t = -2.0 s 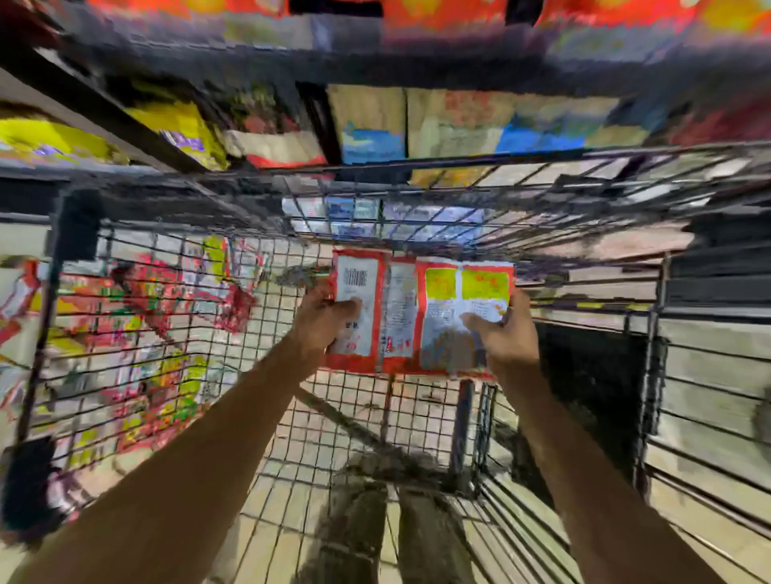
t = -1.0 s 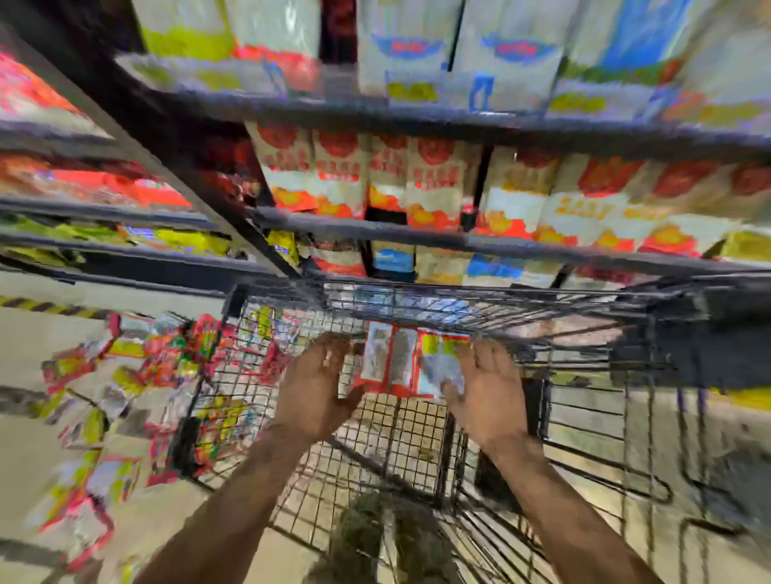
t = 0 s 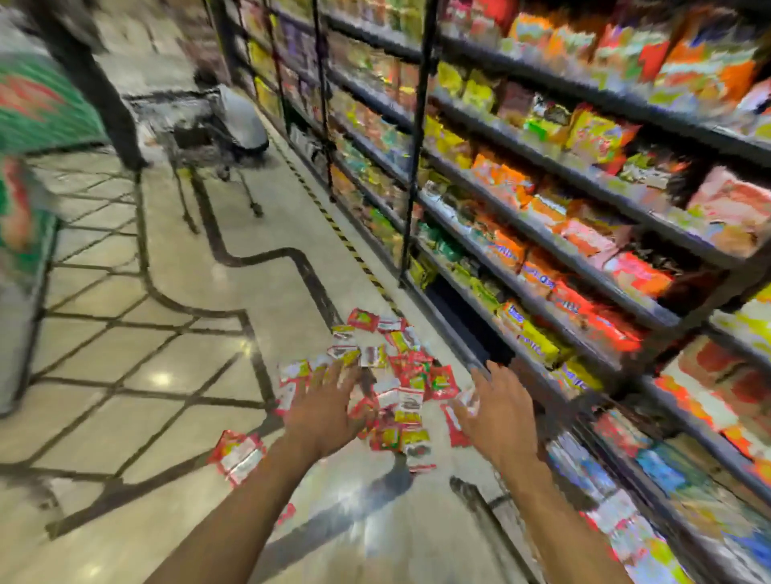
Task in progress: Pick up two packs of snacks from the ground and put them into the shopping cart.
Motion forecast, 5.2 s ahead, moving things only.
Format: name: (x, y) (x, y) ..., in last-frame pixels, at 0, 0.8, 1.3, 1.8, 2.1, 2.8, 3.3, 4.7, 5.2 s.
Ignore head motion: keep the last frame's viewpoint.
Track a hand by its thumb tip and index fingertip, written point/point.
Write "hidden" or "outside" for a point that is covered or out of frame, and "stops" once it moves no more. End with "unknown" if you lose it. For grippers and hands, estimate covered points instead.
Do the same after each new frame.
red snack pack with yellow cartoon: (284, 513) (284, 513) (284, 513) (274, 509) (275, 505) (227, 447) (183, 330) (699, 485) (729, 506)
white and yellow snack pack: hidden (287, 455) (287, 455) (287, 458) (290, 461) (258, 405) (226, 295) outside outside
left hand: (373, 411)/(357, 367) (220, 364)/(203, 351) (246, 440)/(235, 430) (272, 503)/(250, 499) (268, 496)/(253, 500) (215, 434)/(211, 428) (163, 316)/(163, 308) (719, 476)/(710, 449) (743, 498)/(752, 483)
right hand: (451, 405)/(473, 382) (249, 356)/(258, 337) (262, 421)/(271, 411) (285, 464)/(297, 447) (285, 465)/(299, 454) (265, 403)/(266, 393) (234, 295)/(240, 280) outside outside

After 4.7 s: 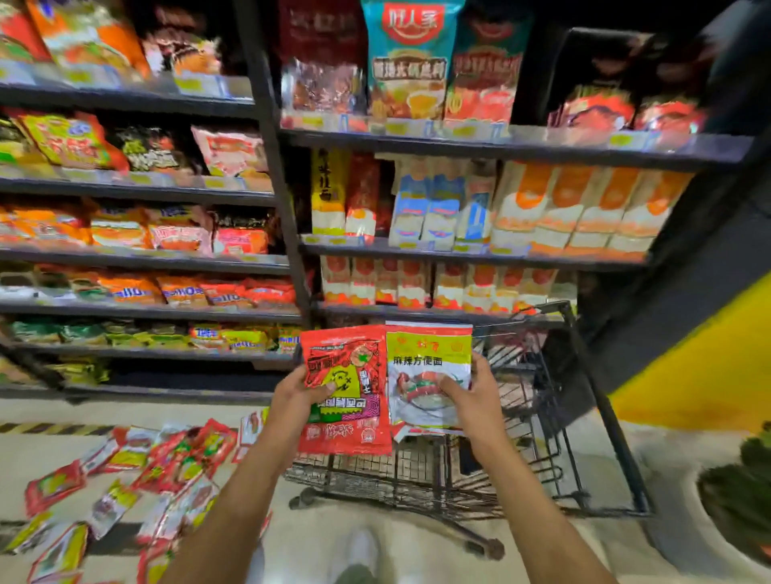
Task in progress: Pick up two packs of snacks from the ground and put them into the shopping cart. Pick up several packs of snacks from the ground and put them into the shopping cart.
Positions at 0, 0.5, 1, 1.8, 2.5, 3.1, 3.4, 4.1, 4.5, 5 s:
red snack pack with yellow cartoon: (346, 389) (392, 348) (392, 393) (394, 394) (382, 404) stops
white and yellow snack pack: (429, 377) (445, 351) (433, 391) (426, 386) hidden hidden hidden hidden hidden hidden
left hand: (338, 383)/(328, 364) (388, 348)/(385, 333) (389, 392)/(382, 388) (392, 394)/(374, 382) (346, 367)/(318, 351) outside outside outside outside outside
right hand: (434, 373)/(453, 350) (453, 356)/(460, 343) (436, 392)/(443, 388) (422, 386)/(425, 387) (382, 353)/(384, 328) outside/(20, 566) outside outside outside outside

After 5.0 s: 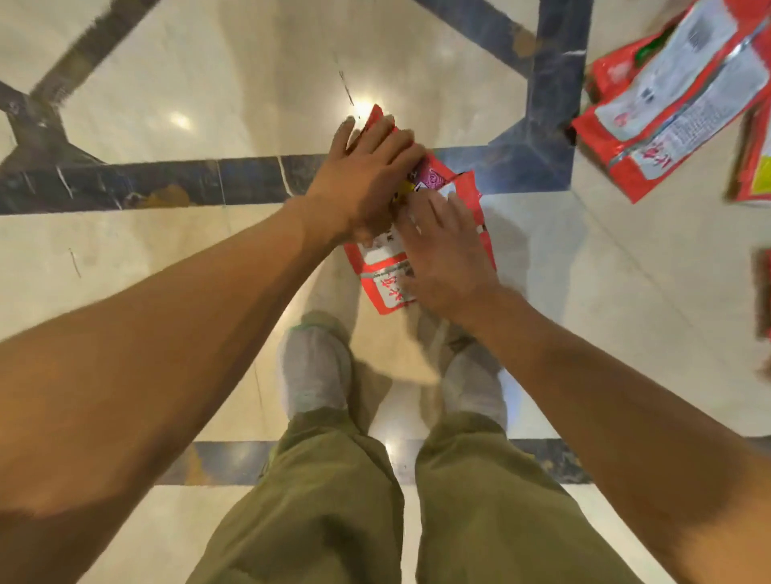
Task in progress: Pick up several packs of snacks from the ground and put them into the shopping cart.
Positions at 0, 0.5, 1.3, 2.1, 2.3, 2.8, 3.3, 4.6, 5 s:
red snack pack with yellow cartoon: (398, 171) (406, 191) hidden hidden hidden hidden hidden outside outside
red snack pack with white label: (416, 247) (425, 260) hidden hidden hidden hidden hidden outside outside
left hand: (395, 207)/(415, 146) (397, 221)/(391, 165) unknown
right hand: (397, 265)/(407, 212) (417, 276)/(427, 236) unknown

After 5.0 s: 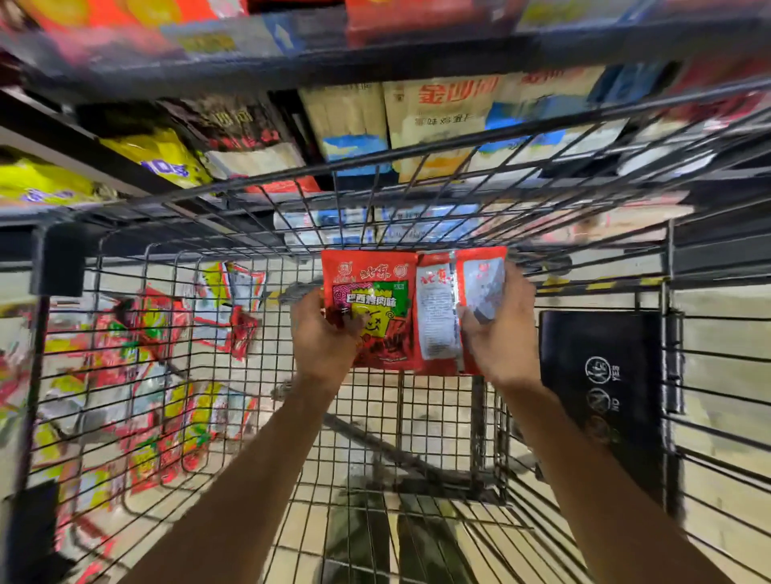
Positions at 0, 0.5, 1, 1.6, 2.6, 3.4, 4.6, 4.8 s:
red snack pack with yellow cartoon: hidden hidden hidden hidden hidden (53, 559) outside hidden
red snack pack with white label: (65, 550) (65, 550) (65, 550) (65, 550) (65, 550) (63, 545) outside hidden
left hand: (368, 313)/(346, 299) (206, 489)/(187, 359) unknown
right hand: (467, 312)/(492, 269) (430, 448)/(472, 329) unknown

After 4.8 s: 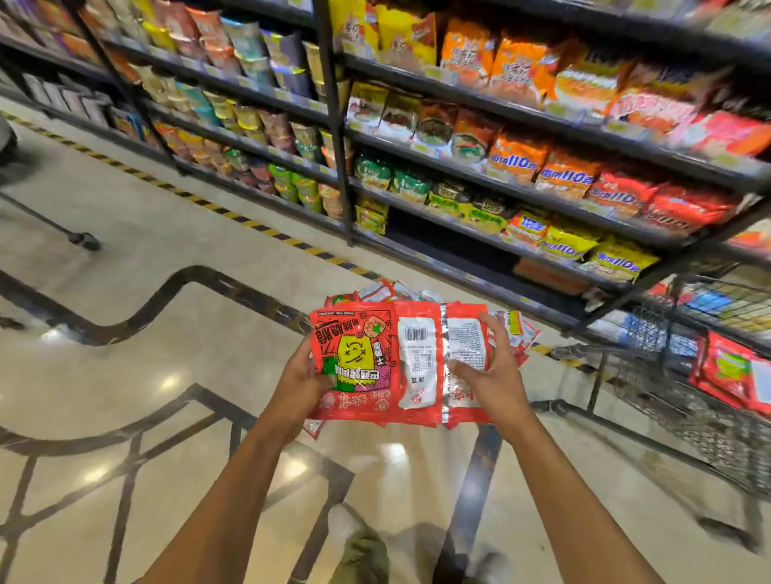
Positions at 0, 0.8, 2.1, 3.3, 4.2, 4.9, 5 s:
red snack pack with yellow cartoon: (355, 362) outside outside (729, 354) (729, 354) (729, 354) hidden
red snack pack with white label: (441, 362) outside outside outside outside hidden hidden
left hand: (339, 381)/(340, 338) outside outside outside outside (600, 533)/(519, 482) (519, 485)/(455, 443)
right hand: (447, 369)/(473, 317) outside outside outside outside (641, 480)/(605, 409) (565, 444)/(538, 385)

